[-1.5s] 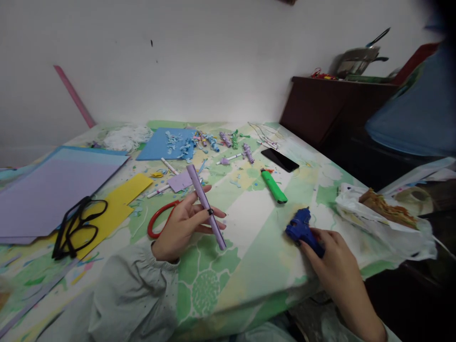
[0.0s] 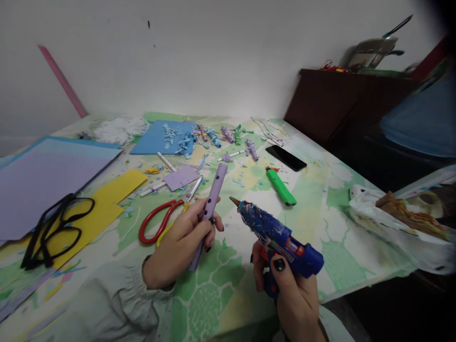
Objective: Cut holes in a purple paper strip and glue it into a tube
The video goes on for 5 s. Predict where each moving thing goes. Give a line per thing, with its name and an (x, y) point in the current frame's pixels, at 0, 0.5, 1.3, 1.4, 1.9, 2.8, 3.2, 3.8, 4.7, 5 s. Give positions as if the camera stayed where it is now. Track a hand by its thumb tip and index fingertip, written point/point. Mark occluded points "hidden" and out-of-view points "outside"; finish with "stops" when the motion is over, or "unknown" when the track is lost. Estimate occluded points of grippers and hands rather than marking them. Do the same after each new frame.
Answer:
purple paper tube with holes: (209, 215) (207, 209) (214, 213) (214, 213) (200, 198) (202, 201) (204, 201) (198, 197) (189, 191) (190, 191)
blue hot glue gun: (275, 236) (268, 237) (258, 234) (259, 233) (264, 276) (260, 275) (258, 275) (259, 278) (267, 296) (268, 297)
left hand: (217, 217)/(221, 199) (218, 210)/(219, 205) (231, 233)/(226, 216) (230, 231)/(226, 215) (219, 214)/(213, 210) (221, 219)/(217, 211) (223, 221)/(218, 212) (221, 217)/(216, 210) (214, 210)/(206, 201) (212, 209)/(206, 201)
right hand: (269, 258)/(262, 248) (236, 249)/(245, 242) (234, 243)/(239, 239) (235, 243)/(240, 239) (248, 285)/(255, 293) (242, 278)/(259, 294) (240, 277)/(252, 290) (242, 281)/(257, 297) (247, 300)/(264, 312) (250, 303)/(263, 312)

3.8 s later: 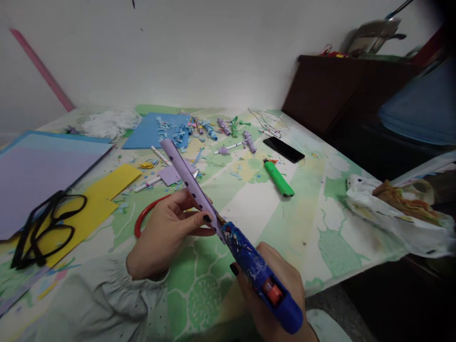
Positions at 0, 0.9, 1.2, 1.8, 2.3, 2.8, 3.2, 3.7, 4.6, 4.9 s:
purple paper tube with holes: (194, 190) (184, 184) (185, 184) (195, 191) (200, 193) (200, 193) (195, 191) (196, 189) (200, 195) (202, 197)
blue hot glue gun: (257, 269) (265, 285) (266, 286) (260, 282) (255, 271) (256, 271) (260, 277) (263, 280) (261, 281) (257, 278)
left hand: (218, 210)/(213, 202) (211, 202)/(202, 194) (209, 201)/(202, 194) (216, 209)/(212, 202) (222, 220)/(215, 210) (222, 219)/(216, 209) (217, 211)/(213, 204) (215, 208)/(211, 200) (211, 201)/(211, 204) (214, 203)/(214, 207)
right hand: (241, 272)/(256, 287) (246, 290)/(263, 301) (249, 292)/(262, 301) (250, 284)/(263, 300) (245, 277)/(250, 285) (245, 273)/(256, 287) (249, 279)/(257, 293) (250, 285)/(259, 297) (255, 283)/(252, 282) (260, 274)/(251, 267)

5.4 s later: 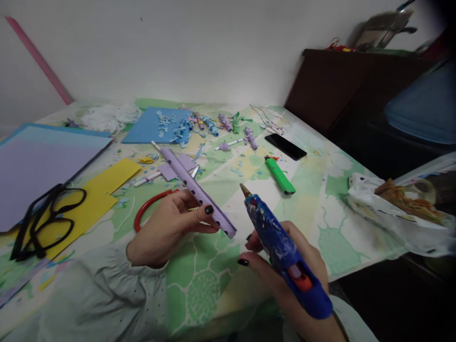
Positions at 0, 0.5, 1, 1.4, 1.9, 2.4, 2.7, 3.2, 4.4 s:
purple paper tube with holes: (198, 192) (197, 199) (193, 201) (192, 202) (195, 204) (193, 204) (191, 205) (196, 205) (201, 202)
left hand: (219, 206)/(216, 205) (223, 221)/(218, 211) (221, 221)/(219, 217) (219, 220)/(221, 215) (216, 219)/(220, 221) (216, 224)/(214, 215) (217, 223)/(214, 215) (216, 218)/(215, 211) (211, 203)/(217, 198)
right hand: (242, 251)/(257, 242) (241, 242)/(251, 237) (239, 241)/(246, 236) (239, 241)/(245, 233) (236, 246)/(239, 236) (238, 245)/(242, 239) (237, 245)/(242, 236) (241, 239)/(246, 231) (243, 240)/(246, 232)

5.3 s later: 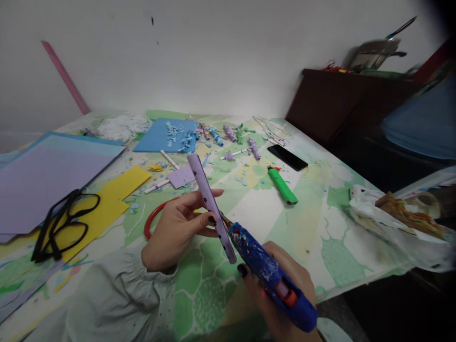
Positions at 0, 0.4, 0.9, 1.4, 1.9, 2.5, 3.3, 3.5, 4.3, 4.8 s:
purple paper tube with holes: (212, 207) (217, 211) (231, 212) (230, 211) (229, 211) (217, 201) stops
blue hot glue gun: (266, 270) (280, 259) (292, 184) (292, 185) (289, 186) (283, 228) (280, 226) (279, 227) (273, 223) (279, 226)
left hand: (222, 211)/(223, 193) (227, 217)/(227, 192) (233, 226)/(239, 210) (233, 226)/(241, 214) (231, 223)/(236, 212) (223, 212)/(225, 204) stops
right hand: (248, 273)/(256, 281) (256, 251)/(262, 263) (255, 190)/(262, 187) (257, 192)/(265, 190) (257, 192)/(263, 190) (258, 230)/(268, 238) (256, 230)/(265, 239) (255, 230)/(266, 239) (250, 231)/(262, 237) (255, 230)/(263, 233)

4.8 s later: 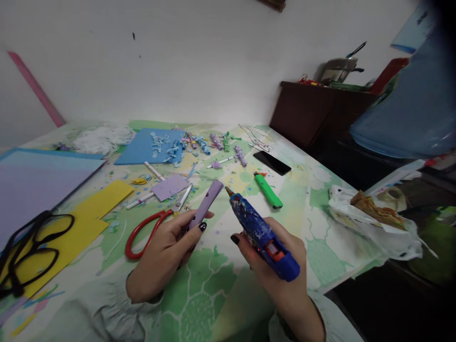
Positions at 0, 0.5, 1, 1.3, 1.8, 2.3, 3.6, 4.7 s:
purple paper tube with holes: (202, 212) (192, 214) (190, 227) (191, 229) (191, 228) (189, 221) (187, 215) (189, 231)
blue hot glue gun: (261, 233) (240, 232) (227, 242) (226, 243) (225, 241) (223, 237) (252, 225) (226, 241)
left hand: (205, 222)/(208, 214) (206, 228)/(204, 222) (218, 253)/(192, 253) (219, 255)/(193, 253) (218, 255)/(194, 252) (214, 251)/(193, 241) (204, 223)/(191, 237) (218, 254)/(188, 257)
right hand: (238, 239)/(246, 241) (234, 240)/(239, 234) (227, 241)/(229, 240) (228, 240)/(228, 240) (229, 241)/(227, 237) (230, 240)/(226, 236) (232, 234)/(242, 236) (229, 243)/(226, 239)

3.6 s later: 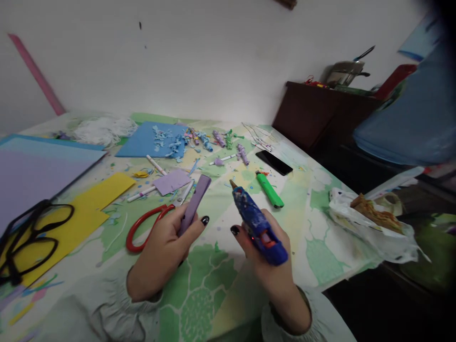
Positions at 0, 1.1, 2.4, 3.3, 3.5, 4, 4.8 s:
purple paper tube with holes: (191, 210) (193, 226) (184, 207) (195, 213) stops
blue hot glue gun: (256, 222) (228, 237) (270, 228) (256, 234) (255, 233) (249, 243) (238, 248)
left hand: (208, 219)/(194, 232) (221, 250)/(192, 252) (196, 208)/(185, 234) (204, 216)/(189, 241) stops
right hand: (236, 231)/(245, 233) (232, 240)/(229, 235) (238, 236)/(245, 241) (226, 245)/(233, 245) (225, 245)/(234, 246) (223, 254)/(233, 250) (218, 261)/(227, 255)

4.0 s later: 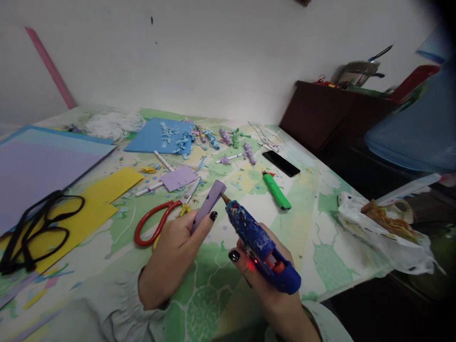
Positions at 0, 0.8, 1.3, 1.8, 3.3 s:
purple paper tube with holes: (205, 211) (203, 209) (204, 209) (220, 220) (229, 233)
blue hot glue gun: (259, 244) (248, 249) (249, 244) (287, 222) (283, 206)
left hand: (215, 212)/(200, 236) (213, 212)/(198, 237) (214, 213)/(199, 237) (225, 225)/(210, 254) (236, 238)/(217, 264)
right hand: (232, 254)/(242, 251) (227, 260)/(237, 255) (230, 252)/(240, 250) (245, 226)/(258, 224) (250, 218)/(252, 213)

